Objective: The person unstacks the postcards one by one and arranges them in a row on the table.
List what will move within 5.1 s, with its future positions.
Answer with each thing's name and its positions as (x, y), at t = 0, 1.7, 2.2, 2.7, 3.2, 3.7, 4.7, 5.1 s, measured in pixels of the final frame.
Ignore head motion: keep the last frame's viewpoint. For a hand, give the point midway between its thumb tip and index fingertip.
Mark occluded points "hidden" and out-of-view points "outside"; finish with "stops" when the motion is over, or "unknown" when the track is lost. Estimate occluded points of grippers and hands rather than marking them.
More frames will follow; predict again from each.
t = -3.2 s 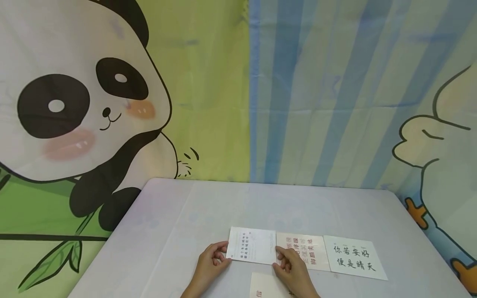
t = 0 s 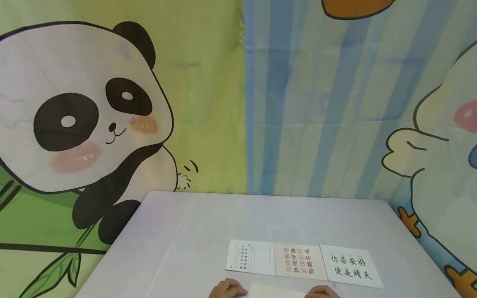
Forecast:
cream postcard with four lines of thin red text: (277, 293) (274, 288) (269, 288) (260, 281) (251, 272) (242, 263) (220, 252) (214, 250)

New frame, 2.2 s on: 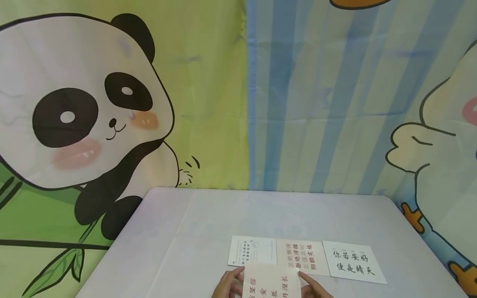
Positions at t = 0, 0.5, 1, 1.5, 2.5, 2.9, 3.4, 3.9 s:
cream postcard with four lines of thin red text: (271, 284) (262, 277) (253, 269) (244, 259) (223, 248) (216, 246) (210, 245) hidden
left hand: (245, 287) (236, 280) (229, 273) (219, 267) (199, 259) (193, 257) (186, 258) unknown

